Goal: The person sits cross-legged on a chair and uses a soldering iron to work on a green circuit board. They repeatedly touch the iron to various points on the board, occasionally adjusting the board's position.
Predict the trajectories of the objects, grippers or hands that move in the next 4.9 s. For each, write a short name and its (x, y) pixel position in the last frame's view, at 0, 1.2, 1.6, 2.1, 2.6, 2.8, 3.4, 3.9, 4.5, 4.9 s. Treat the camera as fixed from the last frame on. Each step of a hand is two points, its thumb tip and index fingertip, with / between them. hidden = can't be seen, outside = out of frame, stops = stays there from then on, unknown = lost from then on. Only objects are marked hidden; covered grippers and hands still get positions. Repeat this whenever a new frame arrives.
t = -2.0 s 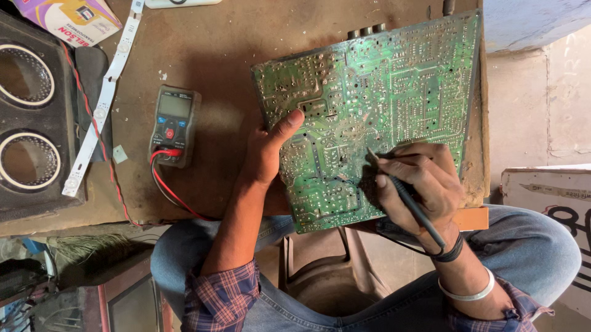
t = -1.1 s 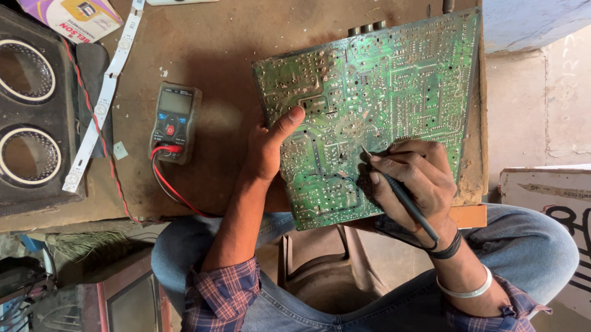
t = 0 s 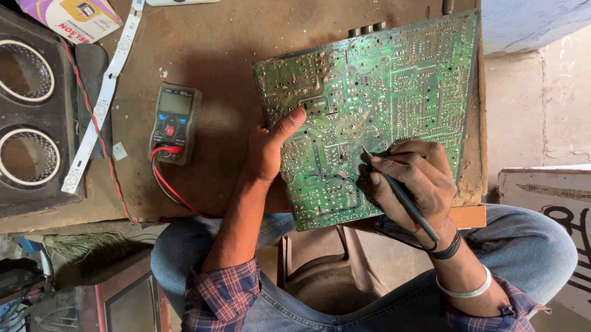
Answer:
green circuit board: (368, 120) (366, 123) (366, 122) (367, 123) (367, 121) (366, 124) (368, 124) (345, 124) (304, 109) (295, 102)
black pen-shaped probe (soldering tool) with cord: (397, 190) (395, 192) (398, 191) (403, 186) (400, 191) (400, 192) (405, 191) (412, 190) (414, 200) (410, 200)
left hand: (298, 114)/(307, 101) (299, 118)/(308, 104) (298, 117)/(306, 102) (298, 117)/(306, 103) (298, 114)/(305, 99) (300, 116)/(304, 98) (301, 115)/(300, 91) (285, 114)/(289, 85) (272, 101)/(267, 88) (256, 87)/(257, 84)
right hand: (371, 170)/(377, 161) (373, 169)/(373, 160) (374, 167)/(377, 160) (379, 161)/(383, 151) (378, 168)/(380, 158) (379, 167)/(380, 156) (382, 167)/(386, 160) (390, 174)/(393, 163) (399, 176)/(402, 161) (398, 181)/(401, 160)

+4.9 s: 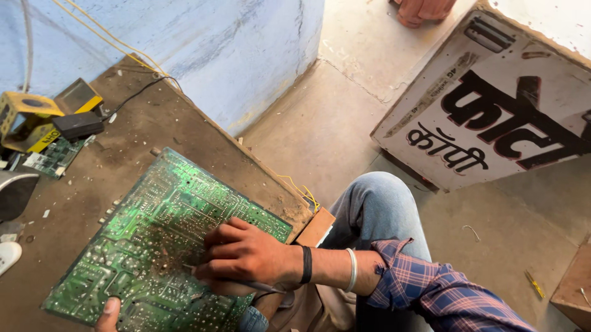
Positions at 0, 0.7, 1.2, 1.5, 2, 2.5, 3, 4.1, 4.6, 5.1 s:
green circuit board: (166, 254) (175, 250) (196, 239) (180, 248) (177, 250) (171, 257) (169, 259) (188, 243) (204, 239) (206, 255)
black pen-shaped probe (soldering tool) with cord: (233, 280) (234, 278) (216, 275) (212, 277) (210, 287) (218, 302) (218, 302) (226, 303) (239, 301) (259, 301)
left hand: (115, 284)/(125, 273) (113, 299)/(106, 270) (136, 299)/(126, 280) (122, 302)/(111, 282) (122, 297)/(127, 277) (119, 302)/(130, 279) (115, 305)/(121, 279) (101, 302)/(131, 264) (109, 297)/(104, 271) (88, 324)/(102, 284)
right hand: (211, 279)/(195, 268) (206, 275)/(194, 264) (196, 277)/(191, 270) (184, 275)/(177, 272) (186, 285)/(180, 278) (195, 302)/(194, 295) (193, 305)/(191, 296) (194, 307)/(195, 295) (211, 305)/(205, 298) (232, 311)/(225, 306)

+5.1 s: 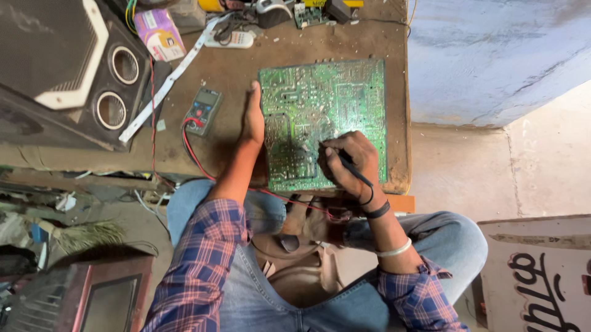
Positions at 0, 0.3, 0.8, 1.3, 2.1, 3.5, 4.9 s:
green circuit board: (324, 124) (325, 122) (308, 116) (308, 118) (312, 120) (306, 110) (321, 115)
black pen-shaped probe (soldering tool) with cord: (346, 164) (351, 155) (348, 145) (348, 146) (343, 158) (340, 141) (333, 126)
left hand: (252, 79)/(270, 73) (251, 79)/(269, 73) (243, 75)/(260, 72) (240, 81)/(260, 76) (242, 77)/(256, 73) (243, 68)/(263, 66) (249, 93)/(255, 87)
right hand: (329, 150)/(328, 144) (334, 143)/(333, 135) (333, 137)/(334, 129) (336, 139)/(337, 127) (330, 147)/(329, 138) (325, 129)/(328, 120) (324, 117)/(328, 103)

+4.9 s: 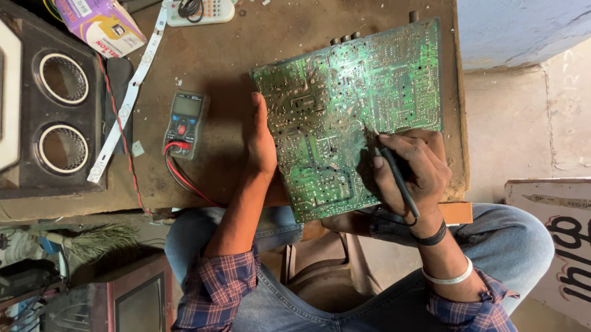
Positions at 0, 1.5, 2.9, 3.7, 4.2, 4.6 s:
black pen-shaped probe (soldering tool) with cord: (393, 168) (390, 156) stops
left hand: (259, 104)/(263, 90) (261, 101)/(272, 90) stops

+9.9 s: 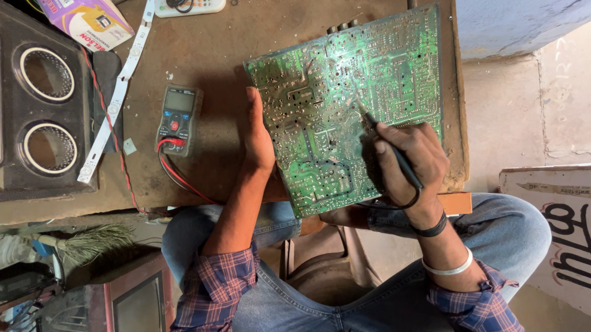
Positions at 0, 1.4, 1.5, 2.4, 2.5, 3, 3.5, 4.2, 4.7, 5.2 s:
green circuit board: (348, 111) (344, 114) (340, 116) (330, 121) (331, 120) (351, 110) stops
black pen-shaped probe (soldering tool) with cord: (392, 147) (388, 152) (394, 156) (402, 163) (398, 155) (385, 154) stops
left hand: (251, 96)/(270, 84) (248, 99)/(261, 85) (240, 98)/(249, 80) (235, 97)/(254, 85) (233, 100)/(249, 89) (246, 98)/(268, 84) (251, 101)/(262, 86) (251, 100)/(261, 85) (251, 99)/(270, 86) (251, 101)/(271, 89)
right hand: (378, 141)/(382, 128) (379, 148)/(381, 134) (380, 150)/(383, 133) (383, 155)/(389, 139) (386, 155)/(389, 139) (379, 148)/(382, 135) (378, 147)/(380, 134) (379, 145)/(382, 133) (381, 147)/(383, 136) (382, 148)/(384, 137)

